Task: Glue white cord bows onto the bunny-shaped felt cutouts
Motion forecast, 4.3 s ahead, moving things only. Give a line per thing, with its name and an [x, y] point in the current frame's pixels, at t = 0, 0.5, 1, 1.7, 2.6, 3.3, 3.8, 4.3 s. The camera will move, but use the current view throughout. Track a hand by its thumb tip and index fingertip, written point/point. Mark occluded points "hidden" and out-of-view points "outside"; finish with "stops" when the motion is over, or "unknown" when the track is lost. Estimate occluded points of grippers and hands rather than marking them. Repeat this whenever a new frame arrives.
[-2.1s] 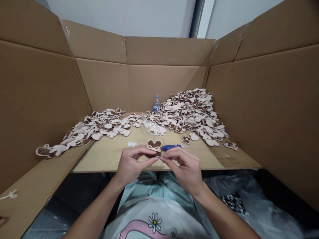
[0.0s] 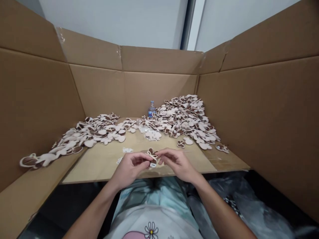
blue hot glue gun: [168, 154] [168, 154] [168, 154] [168, 154] [171, 146] [162, 144] stops
brown and white felt bunny: [153, 157] [153, 164] hidden hidden hidden hidden hidden hidden
brown and white felt bunny: hidden hidden hidden hidden [119, 136] [138, 145] stops
small white ring piece: [153, 165] [153, 174] hidden hidden hidden hidden hidden hidden
left hand: [152, 163]/[154, 162] [155, 179]/[152, 171] [131, 152]/[129, 154] [116, 137]/[114, 133] [121, 135]/[119, 137] [141, 151]/[142, 145] stops
right hand: [161, 158]/[155, 156] [154, 164]/[155, 167] [171, 148]/[168, 140] [174, 149]/[180, 158] [175, 154]/[173, 153] [164, 153]/[167, 153] [166, 152]/[167, 153] [166, 151]/[167, 150]

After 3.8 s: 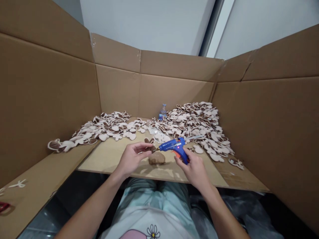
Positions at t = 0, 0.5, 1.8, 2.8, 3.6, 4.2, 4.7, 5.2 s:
blue hot glue gun: [176, 147] [176, 146] [179, 161] [180, 157] stops
brown and white felt bunny: [150, 145] [149, 145] [143, 142] [138, 139] [138, 139] [144, 142] [154, 148] [158, 150]
small white ring piece: hidden hidden hidden hidden hidden [153, 157] [167, 161] [169, 160]
left hand: [153, 152]/[153, 146] [152, 152]/[152, 146] [146, 148]/[146, 142] [141, 145]/[142, 138] [140, 144]/[141, 138] [146, 148]/[147, 143] [155, 156]/[156, 150] [158, 160]/[161, 155]
right hand: [177, 155]/[178, 157] [177, 155]/[177, 153] [180, 161]/[183, 163] [142, 160]/[140, 159] [143, 157]/[140, 157] [157, 160]/[153, 160] [168, 164]/[172, 169] [173, 163]/[171, 161]

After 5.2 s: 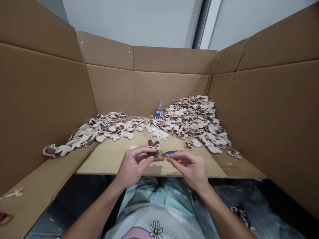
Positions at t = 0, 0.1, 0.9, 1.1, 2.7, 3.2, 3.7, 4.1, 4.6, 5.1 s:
blue hot glue gun: [173, 153] [173, 153] [173, 153] [173, 153] [173, 153] [173, 153] [173, 153] [181, 156] [184, 144] [171, 144]
brown and white felt bunny: [155, 148] [155, 148] [160, 153] [161, 153] [162, 164] hidden hidden hidden hidden hidden
brown and white felt bunny: hidden hidden hidden hidden hidden hidden hidden [128, 131] [131, 135] [147, 142]
small white ring piece: [166, 157] [167, 157] [164, 164] [165, 164] [162, 174] hidden hidden hidden hidden hidden
left hand: [155, 158]/[158, 152] [155, 158]/[159, 153] [163, 165]/[163, 159] [162, 165]/[163, 161] [163, 173]/[164, 171] [136, 146]/[134, 147] unknown
right hand: [170, 159]/[168, 158] [171, 160]/[167, 159] [168, 167]/[170, 166] [167, 167]/[170, 166] [167, 165]/[168, 169] [181, 149]/[178, 146] [184, 152]/[190, 159] [185, 165]/[186, 165] [183, 152]/[184, 152] [172, 153]/[176, 155]

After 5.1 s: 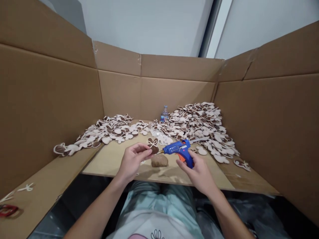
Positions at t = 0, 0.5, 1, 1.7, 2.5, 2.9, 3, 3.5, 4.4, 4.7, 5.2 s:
blue hot glue gun: [180, 149] [180, 149] [183, 149] [185, 148] [181, 159] stops
brown and white felt bunny: [153, 145] [154, 147] [153, 147] [153, 147] [147, 140] [141, 138] [140, 138] [142, 141] [164, 158] [164, 160] [165, 163]
small white ring piece: [137, 174] [137, 174] [137, 174] [137, 174] [137, 174] [137, 174] [137, 174] [142, 174] [174, 170] [174, 172] [173, 173]
left hand: [153, 150]/[150, 150] [154, 153]/[151, 153] [154, 153]/[150, 153] [154, 153]/[150, 153] [147, 147]/[143, 145] [142, 144]/[138, 143] [142, 144]/[137, 143] [143, 146]/[138, 146] [168, 173]/[166, 165] [169, 175]/[166, 169] [169, 175]/[167, 173]
right hand: [178, 159]/[181, 161] [180, 159]/[181, 161] [182, 158]/[183, 160] [185, 158]/[186, 160] [182, 164]/[183, 166] [167, 170]/[167, 167] [151, 181]/[148, 176] [144, 177]/[140, 177] [176, 173]/[177, 173] [176, 174]/[177, 174] [174, 175]/[177, 176]

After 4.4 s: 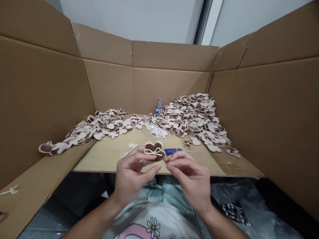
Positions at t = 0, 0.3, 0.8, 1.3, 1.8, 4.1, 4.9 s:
blue hot glue gun: [173, 151] [173, 151] [173, 151] [173, 151] [173, 151] [178, 147] [173, 140]
brown and white felt bunny: [155, 151] [156, 154] [156, 157] [159, 156] [159, 159] hidden hidden
small white ring piece: [166, 163] [166, 165] [165, 167] [163, 170] hidden hidden hidden
left hand: [159, 167]/[157, 159] [161, 168]/[157, 163] [161, 168]/[158, 166] [162, 166]/[159, 165] [166, 173]/[155, 166] unknown
right hand: [168, 165]/[169, 166] [168, 167]/[168, 167] [166, 168]/[168, 169] [164, 173]/[174, 165] [168, 166]/[161, 155] [180, 154]/[184, 157] [171, 151]/[176, 153]

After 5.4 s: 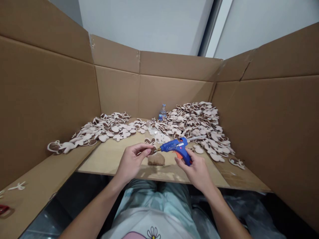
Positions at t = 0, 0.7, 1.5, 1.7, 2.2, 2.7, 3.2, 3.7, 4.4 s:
blue hot glue gun: [177, 147] [179, 147] [182, 147] [185, 145] [177, 160] stops
brown and white felt bunny: [151, 146] [150, 146] [150, 146] [149, 145] [140, 140] [138, 140] [145, 144] [160, 152] [164, 157]
small white ring piece: [126, 170] [126, 170] [126, 170] [126, 170] [126, 170] [136, 170] [148, 170] [172, 163] [171, 168]
left hand: [151, 150]/[154, 148] [151, 150]/[154, 148] [150, 150]/[153, 148] [149, 149]/[152, 147] [141, 142]/[143, 140] [139, 143]/[141, 139] [145, 148]/[149, 145] [163, 166]/[165, 158] [168, 171]/[168, 166]
right hand: [177, 157]/[178, 158] [179, 157]/[180, 158] [183, 156]/[184, 154] [185, 155]/[186, 155] [176, 162]/[182, 163] [127, 181]/[125, 176] [151, 172]/[146, 172] [174, 163]/[175, 161] [172, 169]/[174, 171]

